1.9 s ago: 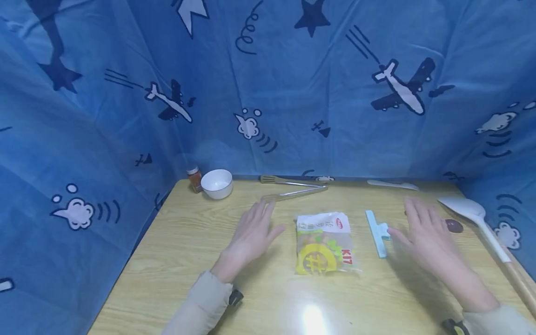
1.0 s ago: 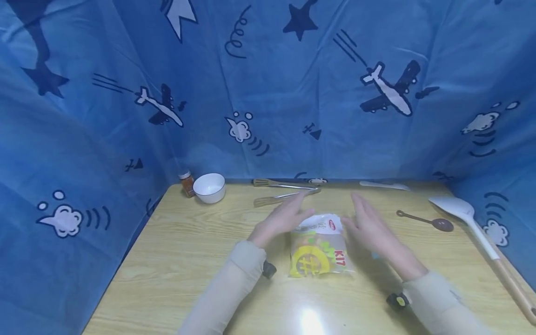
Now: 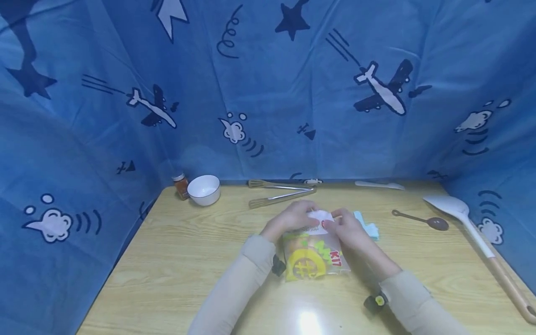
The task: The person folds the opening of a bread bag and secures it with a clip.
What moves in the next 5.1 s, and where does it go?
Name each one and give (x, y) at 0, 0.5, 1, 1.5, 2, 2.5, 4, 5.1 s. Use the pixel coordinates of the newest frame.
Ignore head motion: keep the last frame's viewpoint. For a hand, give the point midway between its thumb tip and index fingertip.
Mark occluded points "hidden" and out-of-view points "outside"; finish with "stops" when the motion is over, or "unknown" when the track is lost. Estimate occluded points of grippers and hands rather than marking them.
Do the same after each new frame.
clear bread bag with yellow print: (315, 248) (309, 241) (313, 223) (314, 220) (314, 218) (318, 220) (312, 217) (313, 214)
left hand: (317, 215) (312, 202) (310, 191) (308, 187) (305, 186) (313, 190) (308, 191) (306, 193)
right hand: (325, 217) (322, 208) (324, 198) (324, 194) (326, 195) (326, 196) (320, 195) (325, 195)

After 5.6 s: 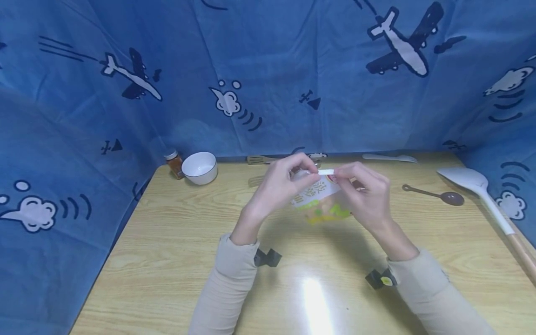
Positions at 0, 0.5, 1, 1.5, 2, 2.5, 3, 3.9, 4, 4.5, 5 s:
clear bread bag with yellow print: (322, 200) (318, 199) (318, 199) (318, 201) (317, 198) (324, 193) (321, 190) (309, 187) (308, 188) stops
light blue bag clip: (378, 230) (378, 230) (378, 230) (378, 230) (378, 230) (378, 230) (378, 230) (378, 230) (378, 230) (377, 213) (381, 213)
left hand: (314, 175) (310, 171) (310, 172) (309, 173) (307, 172) (309, 164) (305, 162) (299, 163) stops
right hand: (334, 175) (333, 178) (339, 176) (326, 177) (328, 177) (331, 170) (333, 169) (365, 180) (369, 188) (375, 206) (374, 200)

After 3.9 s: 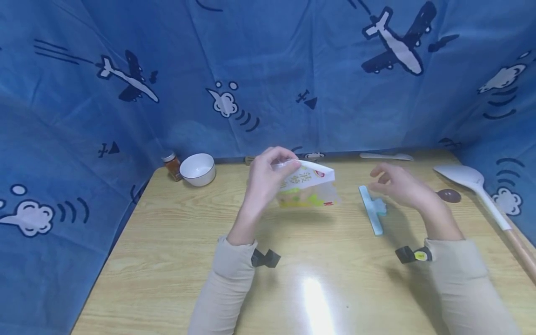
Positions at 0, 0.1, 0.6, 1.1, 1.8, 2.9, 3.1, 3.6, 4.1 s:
clear bread bag with yellow print: (307, 186) (306, 187) (310, 190) (308, 190) (308, 189) (309, 194) (308, 197) (309, 200) (311, 204)
light blue bag clip: (373, 209) (373, 209) (375, 211) (379, 211) (372, 175) hidden hidden hidden (372, 197)
left hand: (297, 162) (297, 163) (299, 165) (299, 165) (299, 165) (303, 169) (304, 170) (306, 172) (310, 173)
right hand: (362, 178) (367, 186) (373, 205) (372, 199) (366, 169) (345, 176) (344, 179) (341, 182) (338, 181)

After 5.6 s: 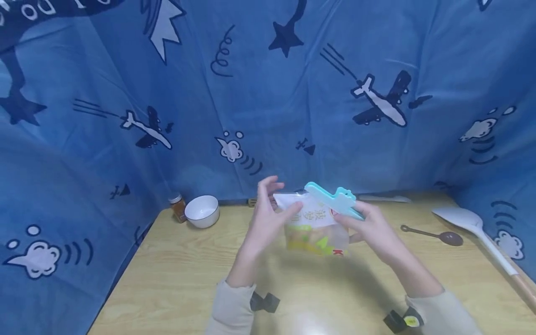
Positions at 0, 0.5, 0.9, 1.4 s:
clear bread bag with yellow print: (315, 226) (316, 223) (316, 230) (319, 246)
light blue bag clip: (336, 200) (341, 195) (339, 203) (334, 218)
left hand: (289, 190) (296, 209) (295, 211) (305, 230)
right hand: (330, 210) (335, 205) (337, 214) (337, 228)

